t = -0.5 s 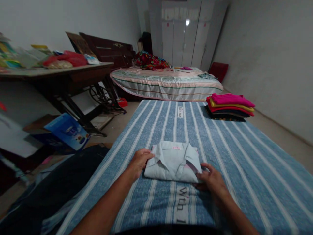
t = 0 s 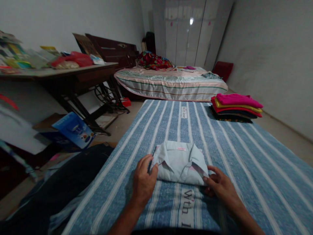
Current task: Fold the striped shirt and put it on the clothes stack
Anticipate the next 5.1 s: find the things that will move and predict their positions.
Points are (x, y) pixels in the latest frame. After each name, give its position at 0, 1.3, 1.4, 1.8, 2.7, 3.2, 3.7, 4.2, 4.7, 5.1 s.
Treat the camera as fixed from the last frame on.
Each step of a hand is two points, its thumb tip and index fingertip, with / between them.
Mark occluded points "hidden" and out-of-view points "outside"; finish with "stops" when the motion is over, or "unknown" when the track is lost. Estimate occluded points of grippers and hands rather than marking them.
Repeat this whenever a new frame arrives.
light blue collared shirt: (179, 164) (181, 157) (181, 156) (182, 155) (181, 160) (179, 160) (179, 162) (178, 164) (179, 165) (178, 167)
left hand: (158, 164)/(156, 158) (170, 157)/(172, 156) (171, 156)/(173, 156) (173, 155)/(173, 155) (170, 161)/(170, 155) (170, 154)/(170, 149) (170, 147)/(172, 139) (168, 143)/(171, 139) (168, 146)/(168, 140) (166, 145)/(168, 140)
right hand: (204, 176)/(206, 169) (176, 166)/(176, 167) (176, 166)/(177, 166) (175, 163)/(176, 163) (176, 162)/(176, 164) (175, 165)/(174, 166) (175, 163)/(175, 164) (174, 149)/(172, 141) (174, 145)/(173, 146) (169, 146)/(170, 146)

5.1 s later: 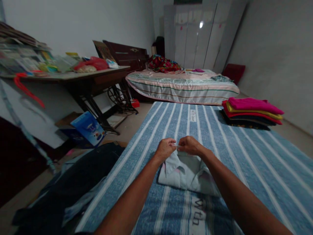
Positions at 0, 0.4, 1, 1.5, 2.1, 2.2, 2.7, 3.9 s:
right hand: (179, 150)/(180, 149) (178, 148)/(180, 150) (183, 152)/(186, 154) (183, 150)/(188, 153) (182, 149)/(185, 152) (182, 149)/(185, 152) (188, 151)/(189, 151) (190, 150)/(192, 150)

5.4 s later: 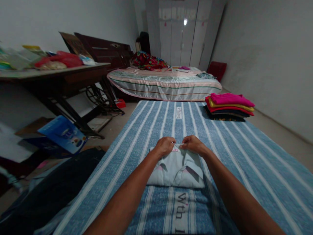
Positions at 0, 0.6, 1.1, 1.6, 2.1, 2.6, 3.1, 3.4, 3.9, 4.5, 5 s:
left hand: (173, 144)/(176, 143) (189, 166)/(186, 162) (181, 166)/(184, 170) (178, 169)/(185, 170) (180, 170)/(181, 170) (182, 162)/(180, 164) (183, 163)/(182, 162) (183, 164)/(183, 159) (164, 160)/(166, 155) (154, 161)/(156, 155) (150, 159)/(151, 158)
right hand: (180, 147)/(183, 147) (186, 144)/(187, 146) (190, 147)/(186, 146) (195, 152)/(187, 152) (194, 152)/(187, 151) (193, 148)/(189, 143) (193, 156)/(191, 152) (192, 161)/(190, 162) (182, 173)/(180, 164) (180, 172)/(178, 161) (181, 177)/(181, 164)

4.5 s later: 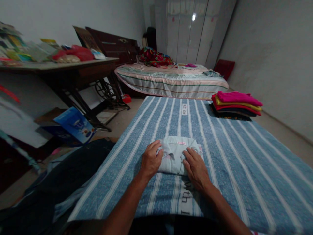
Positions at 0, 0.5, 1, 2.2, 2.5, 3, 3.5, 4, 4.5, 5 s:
light blue collared shirt: (179, 156) (176, 156) (176, 156) (173, 161) (173, 161) (173, 162) (174, 159) (174, 158) (178, 157) (178, 155)
left hand: (162, 150)/(163, 145) (157, 149)/(158, 148) (157, 148)/(160, 147) (159, 147)/(164, 146) (160, 148)/(163, 150) (157, 145)/(159, 147) (156, 146)/(158, 146) (157, 143)/(158, 142) (159, 143)/(158, 145) (160, 142)/(159, 139)
right hand: (185, 162)/(183, 153) (186, 166)/(187, 155) (185, 165)/(185, 156) (164, 144)/(168, 145) (165, 145)/(169, 146) (164, 147)/(169, 147) (164, 146)/(166, 139) (169, 142)/(170, 136) (204, 152)/(203, 153) (203, 152)/(201, 152)

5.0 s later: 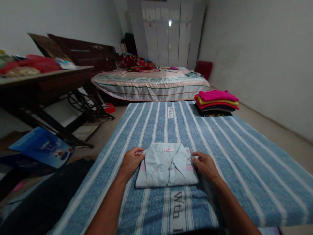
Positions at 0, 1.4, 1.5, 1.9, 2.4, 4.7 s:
light blue collared shirt: (167, 166) (168, 166) (168, 166) (167, 166) (165, 166) (214, 88)
left hand: (146, 155)/(144, 151) (145, 156)/(143, 154) (145, 156)/(143, 154) (143, 157)/(140, 162) (146, 163)/(141, 168) (205, 88)/(203, 88)

